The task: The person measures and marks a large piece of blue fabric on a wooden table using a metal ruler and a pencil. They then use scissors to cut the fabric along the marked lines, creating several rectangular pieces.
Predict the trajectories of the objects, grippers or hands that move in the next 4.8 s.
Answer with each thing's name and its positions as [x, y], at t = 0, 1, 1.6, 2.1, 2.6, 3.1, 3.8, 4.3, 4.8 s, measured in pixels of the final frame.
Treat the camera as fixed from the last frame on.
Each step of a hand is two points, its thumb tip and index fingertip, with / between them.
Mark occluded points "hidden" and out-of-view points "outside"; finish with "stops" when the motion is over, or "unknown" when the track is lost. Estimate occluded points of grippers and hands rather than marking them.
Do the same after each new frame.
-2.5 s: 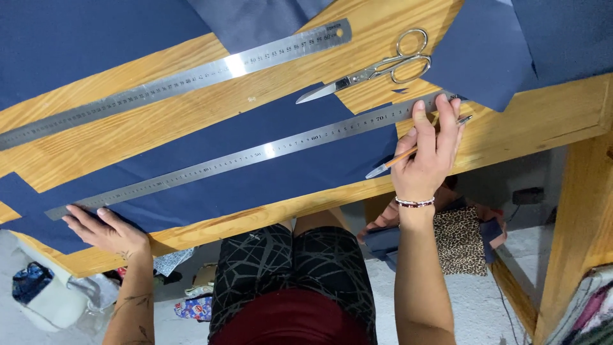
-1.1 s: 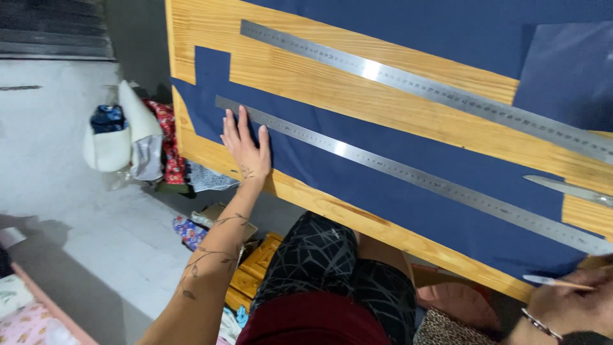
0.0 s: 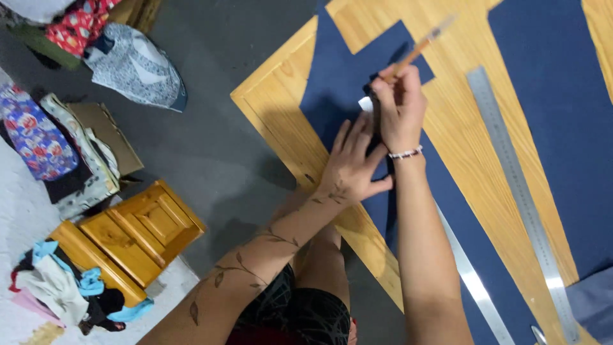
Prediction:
long steel ruler: [452, 244] [437, 235] [441, 242] [442, 244] [433, 265] [433, 265] [416, 251] [419, 253] [405, 234]
shorter steel ruler: [522, 196] [522, 196] [522, 196] [525, 218] [492, 203] [420, 169] [389, 91] [387, 93] [384, 96]
orange pen: [414, 53] [399, 73] [451, 82] [519, 175] [482, 180] [405, 176] [406, 78] [409, 81] [440, 93]
left hand: [392, 175]/[389, 144] [380, 172]/[379, 141] [383, 176]/[384, 140] [387, 191]/[392, 156] [430, 228]/[435, 196] [326, 187]/[299, 187] [386, 178]/[364, 140] [391, 163]/[358, 124] [387, 165]/[355, 125]
right hand: [377, 79]/[385, 72] [365, 82]/[370, 82] [400, 82]/[405, 83] [509, 179]/[526, 175] [464, 187]/[476, 184] [403, 209]/[414, 183] [393, 100]/[394, 80] [396, 90]/[398, 73] [445, 84]/[420, 87]

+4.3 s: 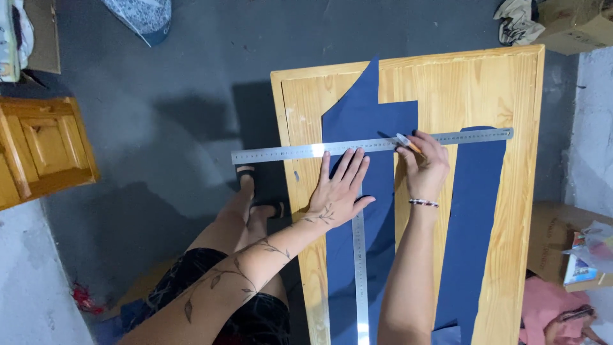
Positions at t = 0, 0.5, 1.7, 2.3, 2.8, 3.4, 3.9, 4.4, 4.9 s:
long steel ruler: [361, 273] [357, 256] [358, 253] [359, 251] [359, 260] [359, 261] [359, 264] [360, 268] [360, 270]
orange pen: [412, 147] [429, 165] [426, 164] [424, 142] [418, 130] [417, 132] [401, 135] [363, 138] [410, 139]
right hand: [400, 148]/[408, 138] [436, 162]/[417, 155] [433, 159]/[414, 154] [410, 136]/[411, 136] [402, 127]/[399, 129] [400, 130]/[399, 130] [382, 133]/[382, 133] [339, 138]/[343, 137] [388, 133]/[390, 136]

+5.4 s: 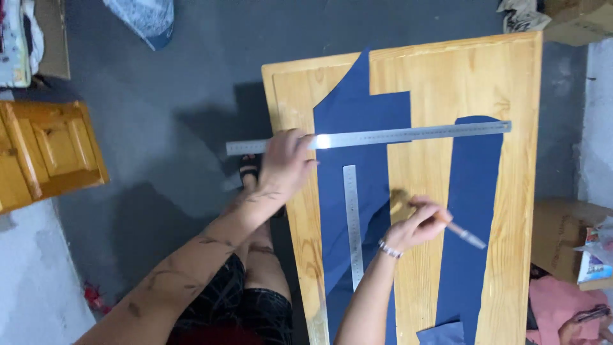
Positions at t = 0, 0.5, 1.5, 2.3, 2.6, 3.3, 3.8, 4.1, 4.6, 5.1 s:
shorter steel ruler: [372, 137] [410, 152] [447, 271] [453, 264] stops
orange pen: [448, 224] [427, 270] [414, 304] [423, 306] stops
metal scissors: hidden outside outside outside outside outside [413, 242] [400, 211] [376, 201] [390, 189]
long notched blue fabric piece: [352, 247] [352, 247] [352, 247] [345, 254] [345, 248] [352, 263] [351, 265] [347, 271] [352, 268] [355, 265]
left hand: [317, 161]/[315, 136] [326, 174]/[321, 176] [437, 257]/[433, 237] [409, 211]/[428, 204] [393, 165]/[406, 150] [396, 141]/[390, 125] [401, 150]/[407, 133] [402, 150]/[408, 139] [409, 150]/[409, 144] [405, 153]/[405, 149]
right hand: [436, 203]/[429, 203] [420, 255]/[411, 257] [412, 312]/[417, 309] outside outside outside [412, 252]/[411, 249] [403, 223]/[402, 222] [383, 234]/[385, 217] [397, 224]/[423, 221]

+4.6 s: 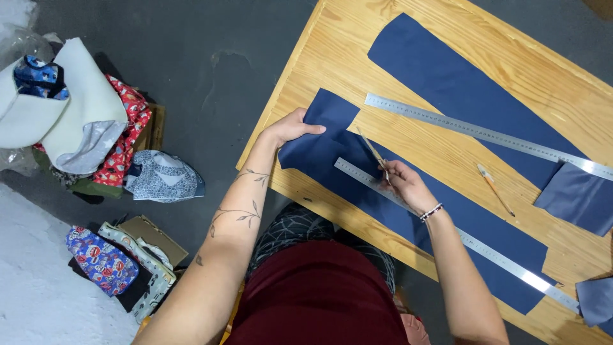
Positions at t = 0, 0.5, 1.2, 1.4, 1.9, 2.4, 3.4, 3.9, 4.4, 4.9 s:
metal scissors: [376, 157] [368, 146] [363, 139] [363, 138] [355, 133] [355, 135] [359, 137] [361, 138] [349, 132] [350, 135]
long notched blue fabric piece: [412, 213] [413, 209] [410, 201] [410, 200] [409, 199] [406, 199] stops
left hand: [329, 131]/[330, 123] [330, 133]/[332, 128] [330, 130]/[330, 127] [330, 129]/[329, 127] [329, 129]/[328, 128] [330, 128]/[328, 127] [328, 127]/[327, 124] [324, 121]/[324, 122] [320, 119]/[322, 120] [318, 120]/[320, 120]
right hand: [389, 181]/[380, 169] [379, 172]/[393, 152] [370, 165]/[392, 154] [372, 164]/[393, 154] [364, 163]/[386, 148] [363, 160]/[383, 151] [367, 162]/[388, 159] [369, 162]/[389, 159] [356, 157]/[378, 153] [354, 158]/[376, 154]

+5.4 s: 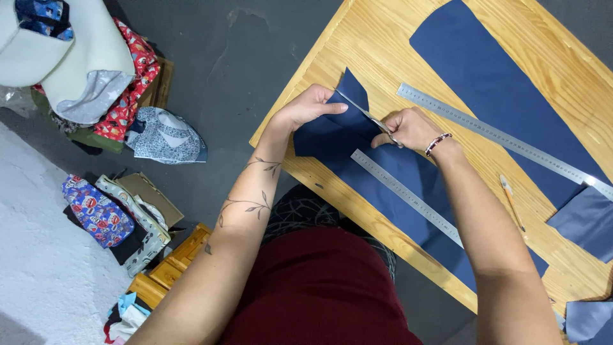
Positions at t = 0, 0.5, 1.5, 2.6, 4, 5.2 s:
metal scissors: [370, 117] [386, 104] [341, 195] [297, 174] [295, 175] [306, 162]
long notched blue fabric piece: [420, 199] [414, 201] [431, 218] [413, 207] stops
left hand: [349, 107]/[350, 108] [333, 120]/[319, 93] [330, 139]/[318, 129] [317, 141]/[315, 128] stops
right hand: [368, 145]/[394, 145] [369, 132]/[382, 141] [326, 212]/[333, 218] [276, 176]/[274, 193] [272, 177]/[271, 196] [285, 163]/[281, 184]

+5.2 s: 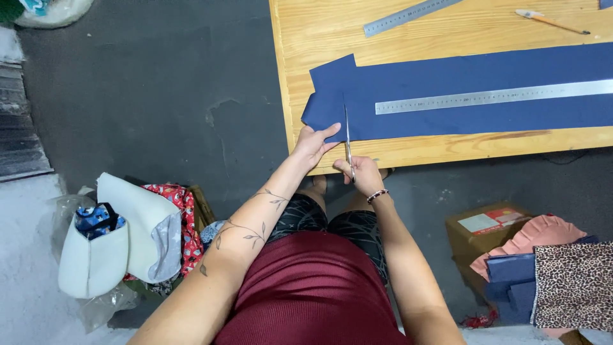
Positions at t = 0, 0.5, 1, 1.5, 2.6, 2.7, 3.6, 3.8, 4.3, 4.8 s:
metal scissors: [349, 146] [349, 136] [347, 131] [344, 129] [381, 133] [384, 134] [366, 109] [389, 108] [586, 71] outside
long notched blue fabric piece: [469, 96] [469, 95] [463, 94] [462, 93] [490, 90] [490, 90] [490, 90] [490, 90] [507, 83] [498, 90]
small pointed blue fabric scrap: hidden hidden hidden hidden [326, 10] outside outside outside stops
left hand: [340, 125]/[330, 120] [342, 124]/[332, 120] [340, 122]/[331, 120] [339, 125]/[330, 123] [326, 21]/[310, 10] outside outside [341, 19]/outside [364, 103]/[359, 79] [367, 104]/[345, 92]
right hand: [334, 160]/[345, 180] [332, 146]/[343, 170] [330, 144]/[342, 164] [329, 143]/[340, 162] [357, 145]/[362, 166] [359, 145]/[362, 166] [346, 124]/[359, 145] [365, 121]/[375, 140] [542, 96]/[546, 97] outside

